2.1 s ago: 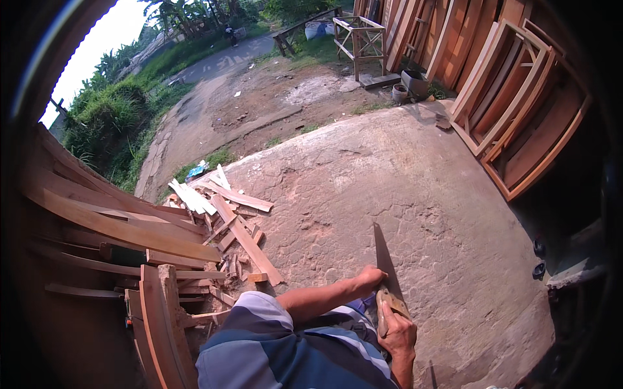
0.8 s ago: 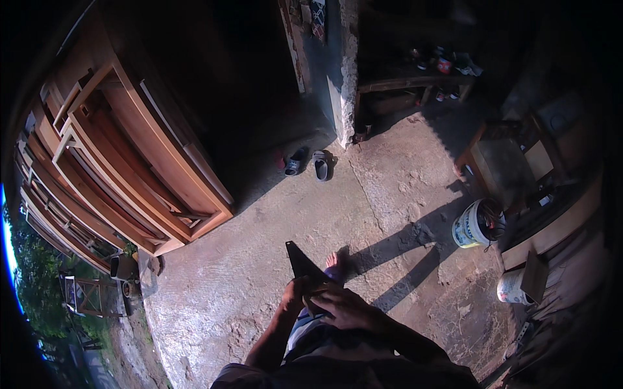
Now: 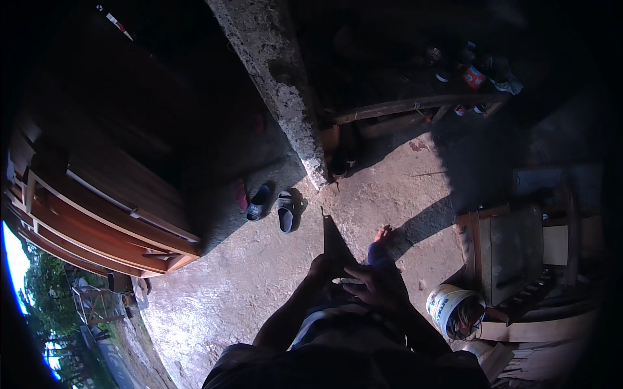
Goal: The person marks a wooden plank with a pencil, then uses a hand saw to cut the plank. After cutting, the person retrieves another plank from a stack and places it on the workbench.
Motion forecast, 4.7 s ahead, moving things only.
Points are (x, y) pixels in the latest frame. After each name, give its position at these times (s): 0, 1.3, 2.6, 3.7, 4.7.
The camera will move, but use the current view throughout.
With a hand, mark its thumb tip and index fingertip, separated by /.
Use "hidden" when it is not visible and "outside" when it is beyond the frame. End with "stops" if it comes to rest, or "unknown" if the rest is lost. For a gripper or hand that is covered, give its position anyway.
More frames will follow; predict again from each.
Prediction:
hand saw with wooden handle: (337, 251) (341, 219) (344, 213) stops
left hand: (333, 261)/(335, 259) (335, 235)/(333, 223) (338, 230)/(336, 216) stops
right hand: (347, 285)/(348, 266) (354, 171)/(352, 162) unknown

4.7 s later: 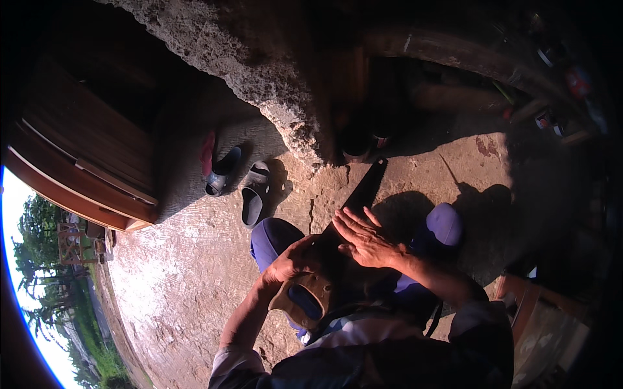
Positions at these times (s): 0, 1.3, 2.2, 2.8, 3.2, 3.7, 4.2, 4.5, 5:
hand saw with wooden handle: (336, 233) (358, 235) (342, 244) (346, 238) (349, 228) (355, 209) (352, 202) (366, 205) (368, 199)
left hand: (318, 268)/(321, 236) (305, 276)/(296, 259) (315, 276)/(301, 258) (320, 268)/(303, 253) (319, 260)/(303, 245) (317, 249)/(304, 237) (310, 241)/(296, 229) (310, 246)/(301, 233) (310, 245)/(301, 232)
right hand: (339, 244)/(334, 215) (369, 246)/(360, 244) (363, 161)/(357, 149) (367, 157)/(354, 147) (380, 151)/(368, 145) (389, 181)/(393, 163) (380, 206)/(381, 186) (409, 157)/(411, 144) (412, 166)/(411, 150)

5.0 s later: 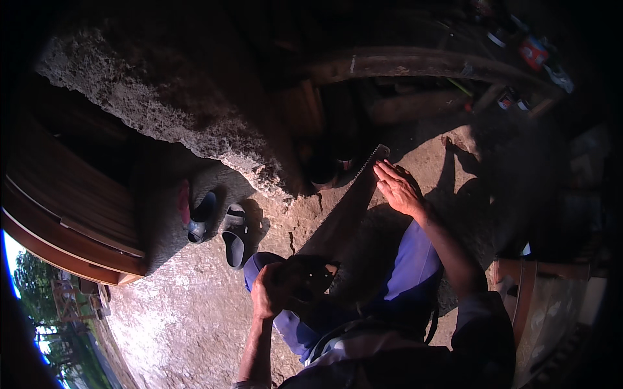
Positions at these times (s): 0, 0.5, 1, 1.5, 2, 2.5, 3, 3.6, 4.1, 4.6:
hand saw with wooden handle: (341, 224) (336, 225) (327, 226) (340, 258) outside hidden hidden hidden hidden hidden
left hand: (294, 278)/(283, 267) (299, 271)/(286, 262) (299, 265)/(286, 255) (263, 322)/(252, 303) outside unknown
right hand: (379, 183)/(375, 167) (343, 247)/(335, 229) (348, 210)/(350, 211) (370, 236)/(366, 200) outside outside unknown

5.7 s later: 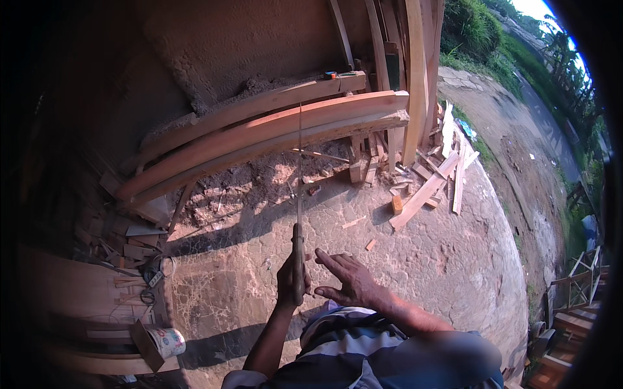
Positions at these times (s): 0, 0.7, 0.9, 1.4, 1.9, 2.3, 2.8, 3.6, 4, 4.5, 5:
hand saw with wooden handle: (299, 206) (423, 100) (415, 103) (411, 109) (412, 113) (399, 97) (396, 94) (418, 126) (407, 122) (406, 118) (405, 114)
long reddish wooden plank: (258, 130) (258, 130) (258, 130) (297, 145) stops
left hand: (301, 257)/(306, 252) (385, 136)/(378, 127) (377, 119)/(369, 108) (376, 113)/(374, 106) (377, 107)/(373, 105) stops
right hand: (319, 292)/(319, 251) (426, 137)/(441, 125) (425, 131)/(432, 121) (420, 131)/(426, 124) (425, 140)/(429, 130) (402, 109)/(405, 103) (397, 105)/(402, 96) (427, 144)/(432, 134) (419, 152)/(424, 141) (418, 146)/(422, 136) (414, 142)/(420, 130)

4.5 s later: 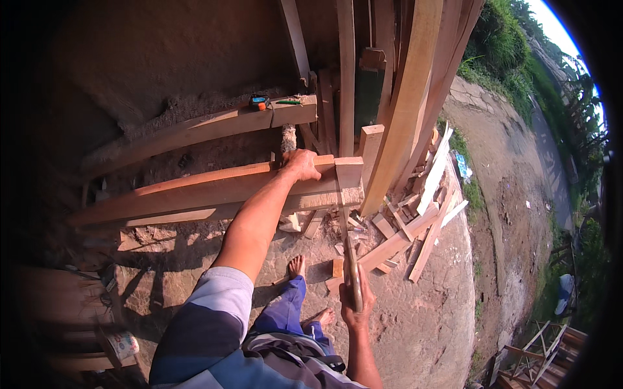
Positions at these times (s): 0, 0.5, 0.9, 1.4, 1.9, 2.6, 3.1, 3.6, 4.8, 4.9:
hand saw with wooden handle: (345, 224) (344, 216) (338, 171) (338, 170) (338, 171) (345, 249) (344, 239) (344, 225) (344, 255) (343, 213)
right hand: (340, 286)/(357, 266) (339, 275)/(357, 255) (332, 204)/(346, 184) (333, 205)/(346, 185) (332, 201)/(345, 179) (340, 307)/(356, 287) (339, 299)/(355, 280) (338, 288)/(355, 267) (340, 306)/(356, 289) (338, 265)/(352, 246)

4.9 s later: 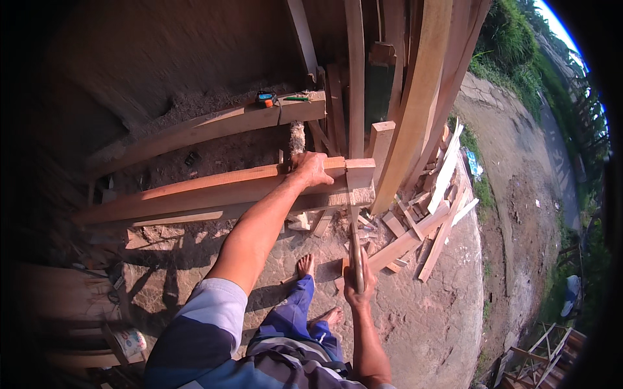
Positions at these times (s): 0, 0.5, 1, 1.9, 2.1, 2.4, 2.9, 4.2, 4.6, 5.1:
hand saw with wooden handle: (353, 214) (353, 231) (352, 252) (353, 260) (352, 237) (353, 243) (368, 237) (422, 249) (423, 217) (430, 194)
long reddish wooden plank: (224, 188) (226, 186) (227, 184) (229, 184) (228, 186) (225, 185) (227, 187) (229, 195) (219, 192) (216, 200)
left hand: (329, 185)/(321, 167) (330, 184)/(320, 166) (329, 181)/(321, 162) (329, 178)/(321, 160) (330, 182)/(321, 163) (329, 179)/(321, 160) (329, 184)/(318, 165) (335, 197)/(329, 174) (331, 197)/(322, 179) (326, 202)/(318, 173)
right hand: (347, 268)/(362, 249) (347, 288)/(364, 270) (346, 310)/(363, 294) (347, 315)/(365, 299) (346, 293)/(361, 275) (348, 297)/(363, 279) (357, 289)/(376, 274) (411, 277)/(424, 272) (424, 242)/(431, 239) (425, 244)/(446, 230)

